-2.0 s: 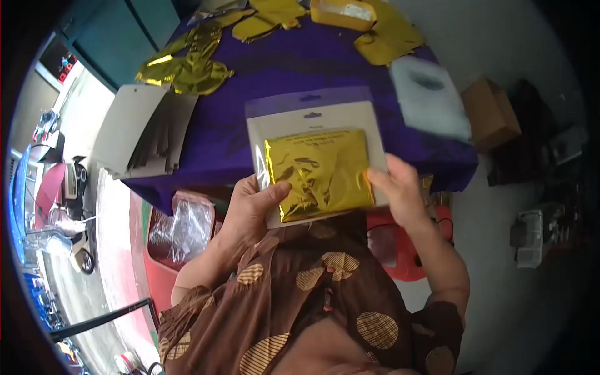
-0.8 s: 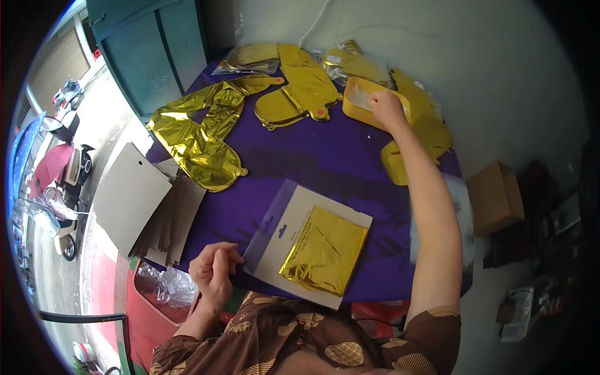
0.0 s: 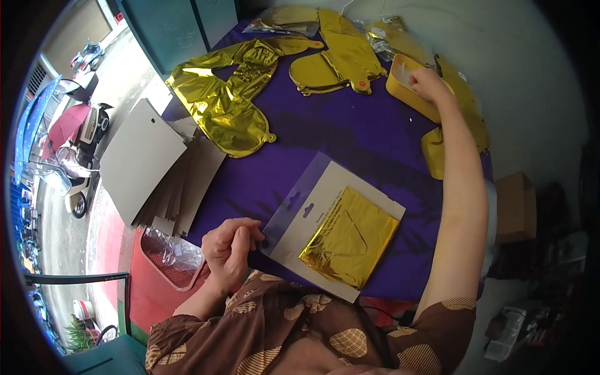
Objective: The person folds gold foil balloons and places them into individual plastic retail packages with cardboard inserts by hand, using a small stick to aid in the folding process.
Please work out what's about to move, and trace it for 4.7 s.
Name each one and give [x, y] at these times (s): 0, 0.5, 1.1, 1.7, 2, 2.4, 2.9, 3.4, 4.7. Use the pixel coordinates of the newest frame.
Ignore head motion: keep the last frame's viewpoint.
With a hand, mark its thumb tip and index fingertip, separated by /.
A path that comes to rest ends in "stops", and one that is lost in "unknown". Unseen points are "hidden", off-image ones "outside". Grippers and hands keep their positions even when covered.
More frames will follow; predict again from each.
thin translucent white stick: hidden [441, 124] [371, 308] [359, 301] hidden hidden hidden hidden hidden
left hand: [243, 225]/[256, 224] [265, 234]/[274, 228] [350, 255]/[381, 234] unknown
right hand: [414, 86]/[413, 83] [445, 116]/[442, 119] [387, 320]/[387, 318] [361, 304]/[365, 306] [358, 294]/[362, 299] stops

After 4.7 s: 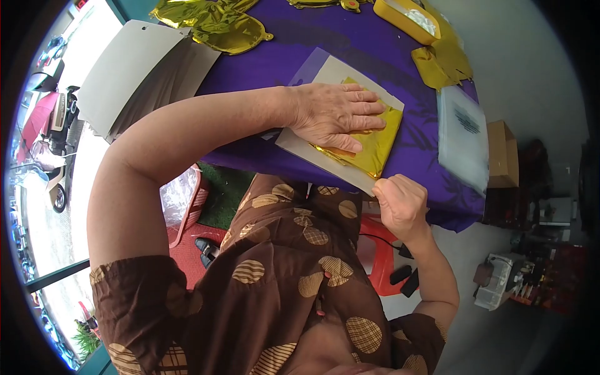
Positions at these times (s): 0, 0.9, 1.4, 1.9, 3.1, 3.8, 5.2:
right hand: [374, 187]/[384, 193] [366, 184]/[377, 192] [367, 184]/[379, 194] [371, 185]/[371, 179] [370, 188]/[369, 182] [366, 187]/[371, 191] [370, 183]/[377, 188]

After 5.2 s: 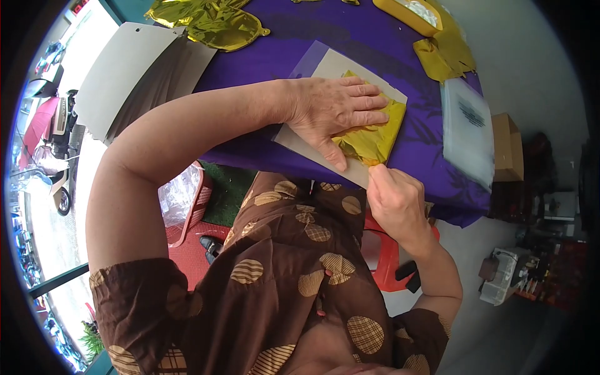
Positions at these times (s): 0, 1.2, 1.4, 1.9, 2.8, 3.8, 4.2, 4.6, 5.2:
thin translucent white stick: hidden [347, 200] [347, 200] [350, 199] hidden [416, 119] [411, 107] [414, 113] [410, 108]
left hand: [339, 169]/[385, 116] [342, 166]/[388, 114] [345, 159]/[388, 117] [343, 154]/[388, 116] [386, 163]/[401, 120] unknown
right hand: [374, 180]/[380, 185] [369, 188]/[376, 190] [368, 189]/[376, 190] [371, 193]/[373, 187] [432, 174]/[431, 175] [426, 129]/[430, 131] [420, 112]/[424, 112] [423, 118]/[426, 119] [416, 108]/[415, 101]

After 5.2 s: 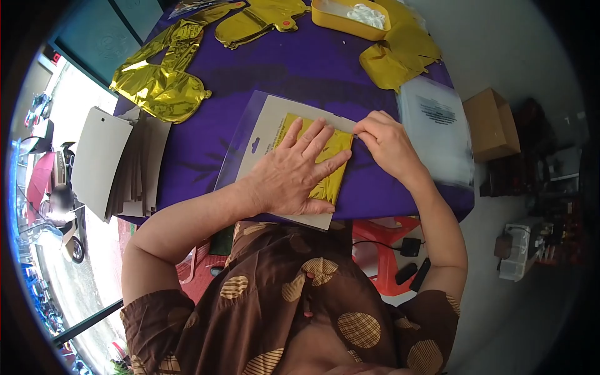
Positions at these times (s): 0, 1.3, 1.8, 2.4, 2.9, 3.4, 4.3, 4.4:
clear retail package with cardboard insert and folded gold balloon: [294, 159] [297, 184] stops
left hand: [334, 210]/[348, 152] [280, 254]/[346, 211] [277, 234]/[281, 216] [284, 249]/[281, 234] [287, 247]/[284, 235] [288, 249]/[285, 236] [289, 246]/[283, 229] [288, 246]/[283, 228]
right hand: [362, 133]/[359, 126] [320, 227]/[306, 236] [313, 229]/[302, 239] [317, 241]/[294, 249] [322, 241]/[302, 237] [313, 230]/[300, 233] [307, 235]/[293, 241] [306, 235]/[293, 241]

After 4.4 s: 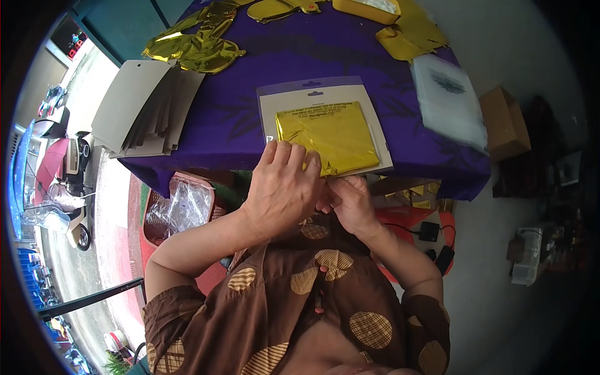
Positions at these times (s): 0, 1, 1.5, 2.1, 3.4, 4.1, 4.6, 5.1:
left hand: [315, 180]/[312, 156] [335, 178]/[311, 164] [333, 177]/[312, 160] [334, 183]/[322, 158] [342, 178]/[341, 154] [348, 176]/[343, 155] [351, 169]/[345, 145] [310, 167]/[322, 145]
right hand: [333, 174]/[319, 181] [351, 173]/[332, 182] [336, 176]/[326, 183] [334, 183]/[324, 191] [340, 178]/[323, 193] [348, 175]/[326, 190] [359, 173]/[338, 186] [332, 177]/[317, 192]

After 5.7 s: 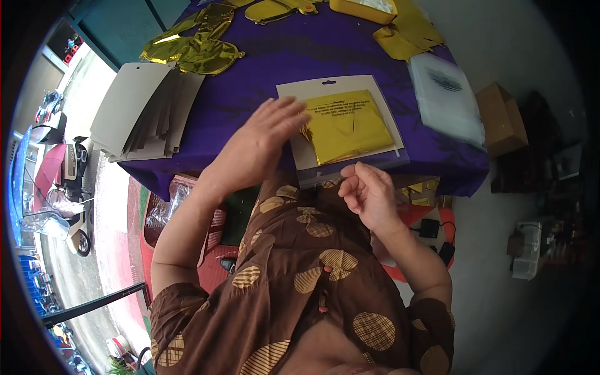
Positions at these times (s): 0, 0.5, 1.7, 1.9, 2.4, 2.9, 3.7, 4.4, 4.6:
clear retail package with cardboard insert and folded gold balloon: [342, 125] [338, 100] [320, 114] [341, 95] [351, 159] [335, 202] [323, 211] [331, 201] [335, 177]
left hand: [277, 141]/[306, 114] [303, 144]/[328, 114] [360, 78]/[358, 71] [384, 48]/[378, 49] [342, 86]/[340, 82] [310, 149]/[317, 145] [336, 156]/[348, 151] [325, 150]/[342, 141] [277, 119]/[294, 105]
right hand: [361, 162]/[344, 176] [382, 112]/[374, 127] [400, 100]/[394, 86] [414, 91]/[399, 93] [400, 120]/[393, 124] [369, 174]/[371, 171] [349, 145]/[351, 146] [369, 111]/[371, 115] [483, 101]/[474, 92]

